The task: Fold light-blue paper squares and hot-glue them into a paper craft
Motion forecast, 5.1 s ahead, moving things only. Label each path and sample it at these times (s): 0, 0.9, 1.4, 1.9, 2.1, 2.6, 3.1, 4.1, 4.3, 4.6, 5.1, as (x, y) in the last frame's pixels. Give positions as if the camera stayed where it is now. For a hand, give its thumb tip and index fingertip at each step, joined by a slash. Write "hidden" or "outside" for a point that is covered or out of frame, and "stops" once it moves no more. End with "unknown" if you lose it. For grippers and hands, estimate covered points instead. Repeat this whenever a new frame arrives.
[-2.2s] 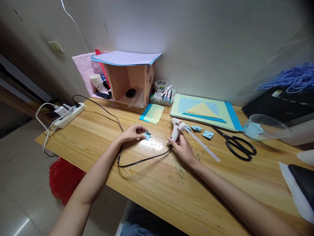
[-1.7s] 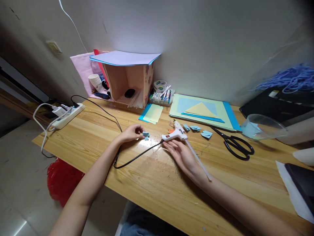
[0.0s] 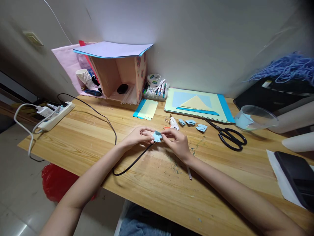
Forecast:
light-blue folded paper craft: (157, 136) (155, 137) (156, 138) (157, 141) (157, 141) (157, 142) (157, 141) (156, 143) (156, 143) (156, 143) (155, 141)
right hand: (163, 135)/(160, 134) (161, 142)/(157, 142) (162, 135)/(160, 131) (158, 138)/(158, 139) (158, 139)/(158, 140) (157, 141)/(159, 142) (157, 139)/(160, 141) (156, 141)/(159, 142) (156, 141)/(159, 142) stops

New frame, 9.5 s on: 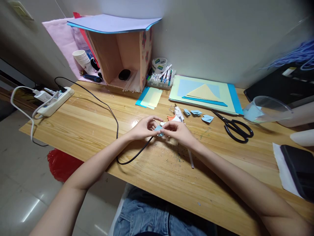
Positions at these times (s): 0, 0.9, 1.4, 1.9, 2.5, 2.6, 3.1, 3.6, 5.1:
light-blue folded paper craft: (159, 130) (160, 130) (159, 129) (160, 128) (159, 127) (159, 126) (154, 119) (207, 117) (141, 115)
clear plastic bowl: (265, 110) (265, 110) (265, 110) (265, 110) (265, 110) (265, 110) (265, 110) (272, 106) (149, 89)
left hand: (161, 134)/(163, 122) (160, 133)/(163, 122) (160, 133)/(162, 121) (160, 131)/(161, 120) (160, 130)/(161, 120) (159, 129)/(160, 119) (156, 120)/(156, 113) (212, 121)/(210, 113) (139, 117)/(143, 112)
right hand: (160, 131)/(161, 131) (164, 125)/(162, 125) (166, 123)/(164, 125) (165, 125)/(165, 125) (166, 122)/(168, 124) (166, 121)/(168, 124) (190, 113)/(190, 117) (279, 99)/(267, 104) (145, 92)/(144, 89)

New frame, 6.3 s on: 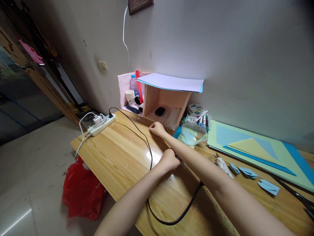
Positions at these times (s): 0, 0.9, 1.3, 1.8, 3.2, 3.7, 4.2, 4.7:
right hand: (150, 130)/(149, 130) (151, 127)/(149, 128) (187, 123)/(185, 124) (194, 134)/(190, 135) (192, 131)/(193, 131) (192, 131)/(193, 131) (192, 132)/(192, 132) (193, 132)/(191, 134)

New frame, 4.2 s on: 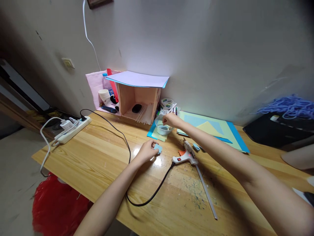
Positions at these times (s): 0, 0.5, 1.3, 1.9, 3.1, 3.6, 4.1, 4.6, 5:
left hand: (156, 152)/(159, 145) (156, 152)/(158, 145) (156, 152)/(158, 145) (155, 142)/(152, 145) (156, 117)/(156, 118) (160, 119)/(164, 119) (167, 119)/(166, 121) (163, 115)/(162, 118) (163, 118)/(163, 120)
right hand: (164, 124)/(164, 124) (165, 124)/(164, 126) (164, 128)/(160, 119) (162, 124)/(164, 127) (167, 118)/(165, 120) (167, 122)/(166, 122) (167, 120)/(170, 121) (169, 117)/(171, 120) (171, 116)/(172, 121)

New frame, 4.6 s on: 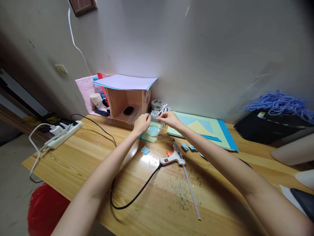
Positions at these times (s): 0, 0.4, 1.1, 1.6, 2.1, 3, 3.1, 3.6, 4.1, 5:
clear plastic bowl: (154, 128) (154, 127) (148, 129) (147, 129) (149, 129) (150, 128) (151, 128) (153, 129) (155, 128) (154, 126)
left hand: (151, 117)/(151, 119) (151, 120)/(152, 122) (114, 129)/(114, 130) (117, 129)/(118, 129) (127, 127)/(128, 127) (130, 129)/(130, 130) (131, 129)/(131, 130) (151, 121)/(152, 121) (153, 122)/(153, 123) (149, 150)/(145, 149)
right hand: (156, 118)/(159, 121) (158, 117)/(159, 122) (142, 131)/(144, 133) (142, 130)/(144, 132) (145, 129)/(147, 132) (148, 126)/(150, 130) (149, 125)/(152, 129) (160, 121)/(161, 125) (170, 124)/(171, 128) (194, 151)/(192, 151)

